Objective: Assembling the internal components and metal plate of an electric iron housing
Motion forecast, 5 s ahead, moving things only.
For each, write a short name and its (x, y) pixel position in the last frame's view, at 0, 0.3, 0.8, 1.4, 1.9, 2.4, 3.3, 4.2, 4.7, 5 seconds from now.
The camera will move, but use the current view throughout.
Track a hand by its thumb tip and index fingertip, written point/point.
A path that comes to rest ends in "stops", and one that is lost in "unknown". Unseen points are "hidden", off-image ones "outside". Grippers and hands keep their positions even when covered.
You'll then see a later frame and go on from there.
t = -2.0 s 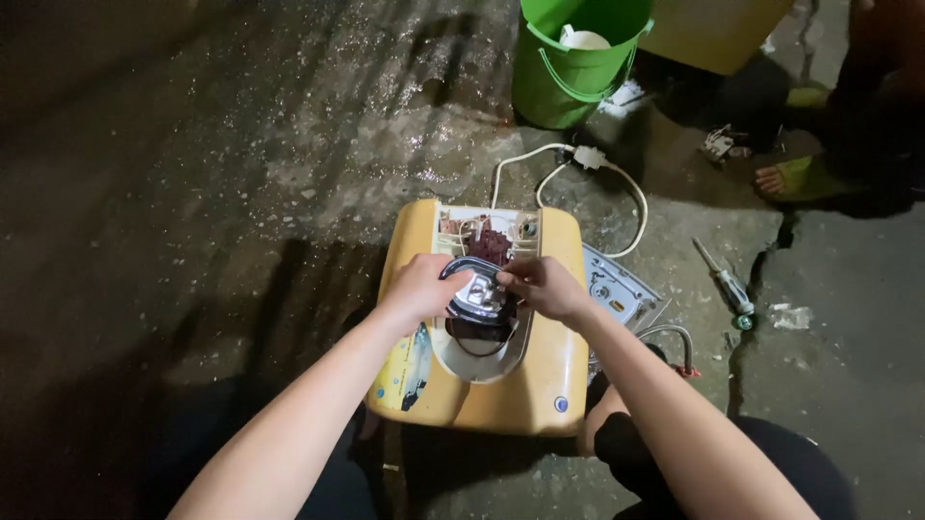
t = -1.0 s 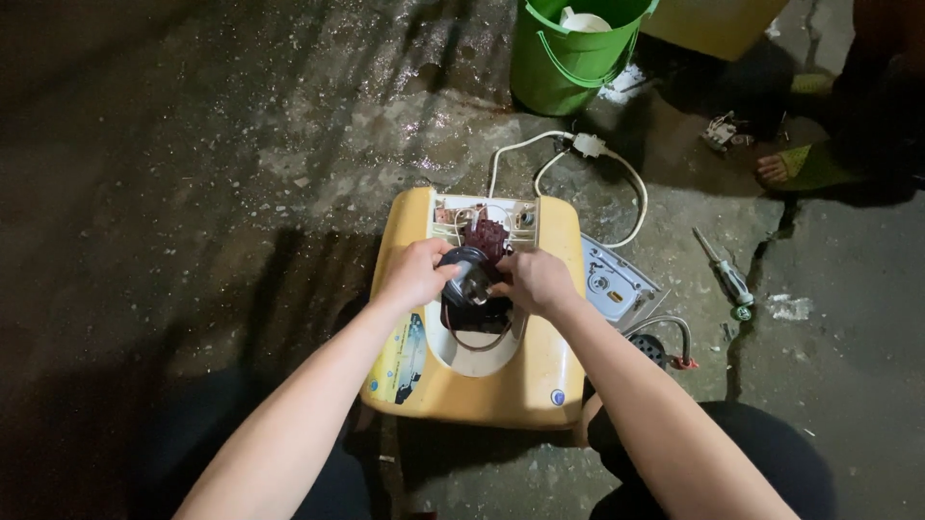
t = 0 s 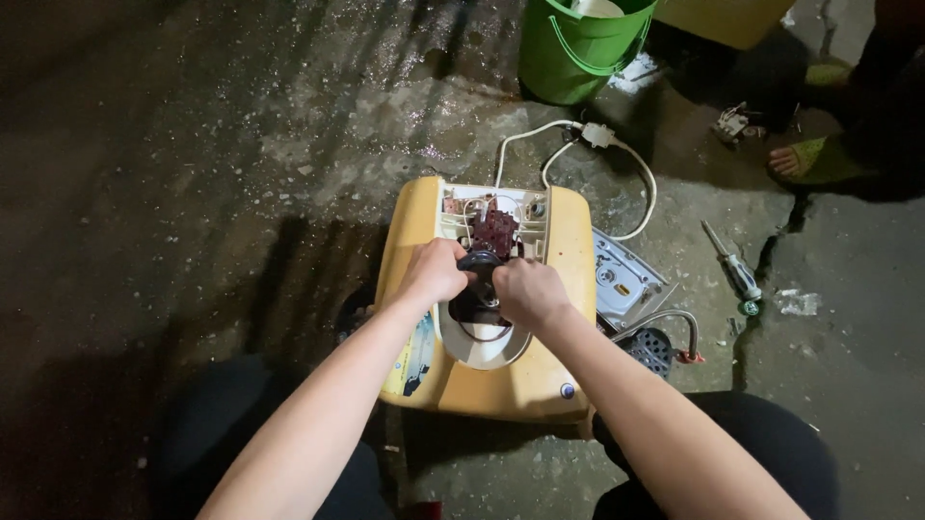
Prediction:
oval metal plate with black rubber rim: (481, 272) (484, 272) (482, 269) (482, 271) (488, 277) (488, 281) (480, 278) (482, 279) (478, 287) (484, 292)
left hand: (473, 278)/(469, 267) (470, 279)/(474, 269) (467, 278)/(473, 275) (456, 278)/(467, 278) (461, 284)/(474, 281) (466, 266)/(470, 277) (454, 273)/(459, 272) (474, 264)/(470, 272) (463, 272)/(473, 275) (464, 288)/(475, 279)
right hand: (512, 288)/(512, 292) (510, 285)/(511, 293) (483, 307)/(487, 299) (497, 296)/(494, 303) (503, 296)/(505, 304) (504, 286)/(503, 299) (498, 293)/(496, 296) (496, 295)/(497, 304) (495, 289)/(502, 296) (503, 283)/(509, 289)

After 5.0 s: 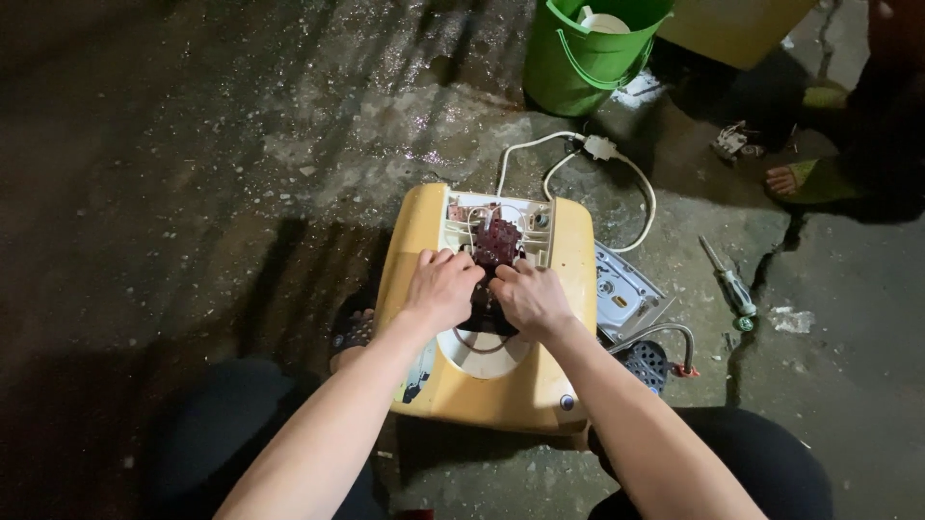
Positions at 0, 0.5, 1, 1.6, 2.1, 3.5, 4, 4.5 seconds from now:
left hand: (464, 290)/(475, 281) (468, 295)/(472, 290) (480, 283)/(476, 288) (474, 300)/(488, 284) (483, 298)/(490, 279) (503, 265)/(487, 306) (490, 299)/(492, 296) (494, 284)/(488, 294)
right hand: (504, 286)/(509, 293) (503, 293)/(505, 297) (501, 298)/(502, 300) (505, 302)/(508, 298) (501, 298)/(506, 303) (543, 282)/(543, 283) (518, 304)/(523, 307) (513, 301)/(518, 304)

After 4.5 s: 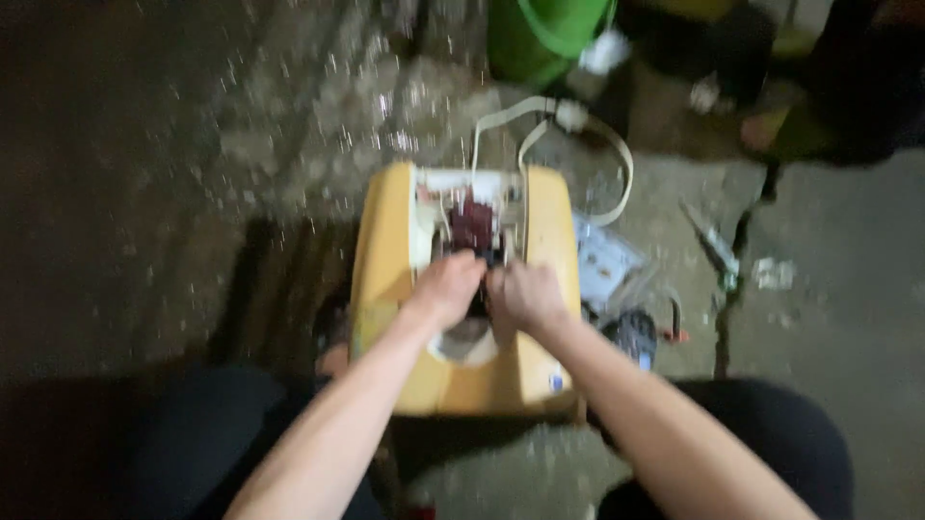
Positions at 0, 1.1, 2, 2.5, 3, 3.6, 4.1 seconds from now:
left hand: (481, 274)/(476, 284) (459, 275)/(472, 272) (465, 274)/(466, 279) stops
right hand: (501, 289)/(507, 292) (499, 288)/(499, 290) (496, 273)/(523, 264) (504, 273)/(514, 275) (487, 275)/(496, 270) (484, 270)/(494, 258) (476, 276)/(498, 266)

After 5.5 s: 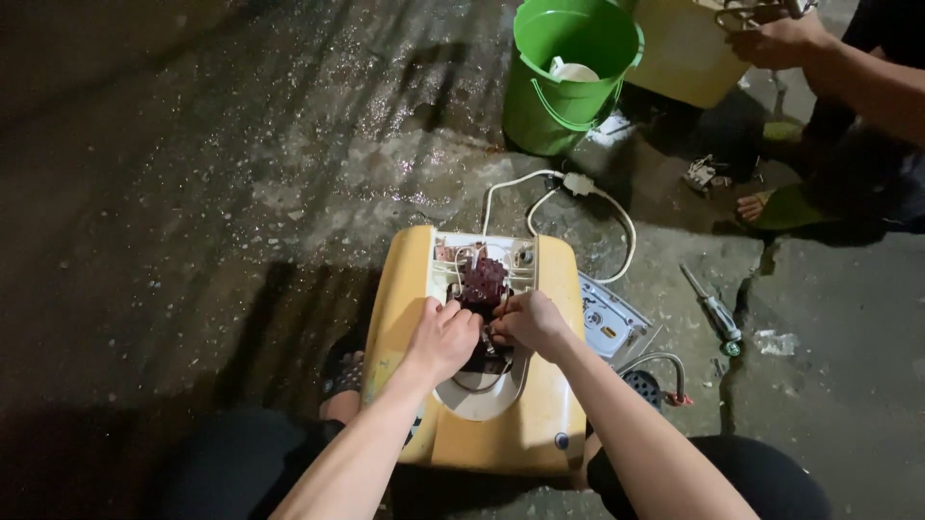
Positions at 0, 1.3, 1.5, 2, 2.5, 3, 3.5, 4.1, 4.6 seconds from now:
right hand: (489, 334)/(492, 327) (487, 335)/(499, 324) (489, 334)/(497, 331) (488, 332)/(495, 336) (484, 333)/(495, 339) (487, 331)/(498, 329) (503, 331)/(498, 330) (515, 330)/(503, 331) (490, 359)/(486, 347)

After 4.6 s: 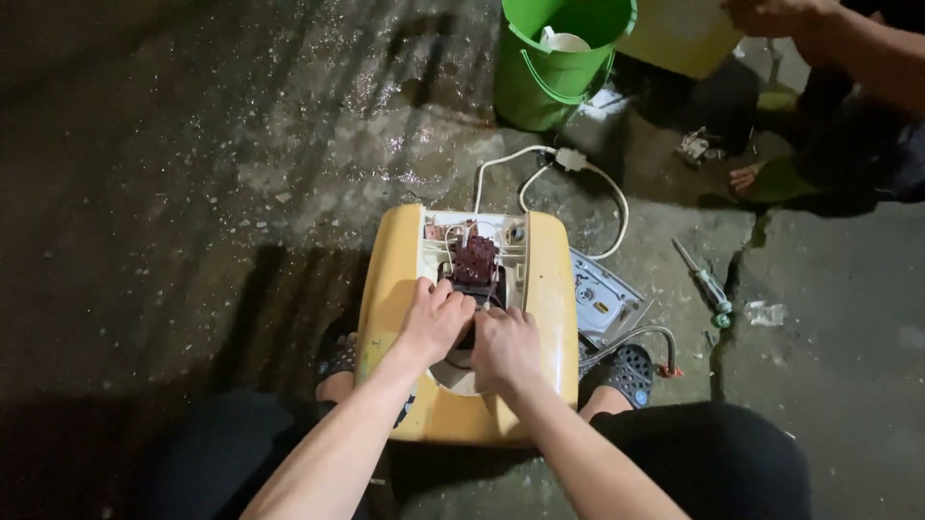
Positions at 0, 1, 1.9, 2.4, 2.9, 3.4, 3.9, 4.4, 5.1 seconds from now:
oval metal plate with black rubber rim: (470, 331) (471, 329) (470, 333) (479, 321) (482, 324) (479, 328) (480, 326) (479, 325) (477, 313)
left hand: (462, 301)/(460, 306) (458, 309)/(461, 315) (453, 312)/(455, 324) (461, 307)/(457, 316) (451, 306)/(457, 303) (461, 317)/(452, 324) (456, 313)/(448, 320) stops
right hand: (483, 342)/(480, 330) (486, 325)/(489, 327) (472, 324)/(481, 332) (487, 310)/(492, 307) (488, 307)/(494, 301) (484, 319)/(494, 306) (489, 304)/(495, 299) (484, 316)/(488, 305) (508, 320)/(518, 320)

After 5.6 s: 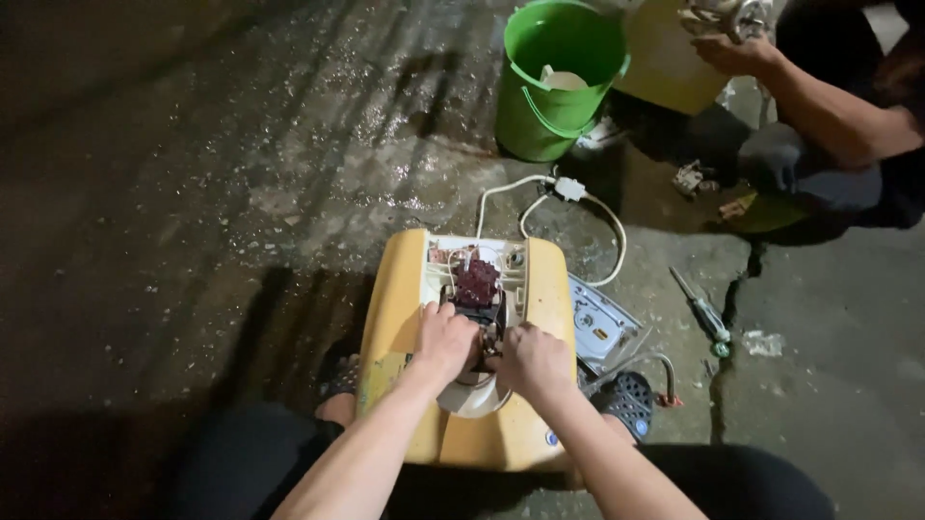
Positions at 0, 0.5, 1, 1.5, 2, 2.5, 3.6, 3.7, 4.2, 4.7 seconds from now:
right hand: (503, 365)/(517, 353) (505, 353)/(509, 349) (503, 337)/(505, 333) (499, 342)/(498, 334) (501, 340)/(497, 336) (496, 337)/(497, 339) (486, 340)/(497, 338) (495, 352)/(501, 346) (511, 353)/(512, 353) (500, 344)/(503, 356)

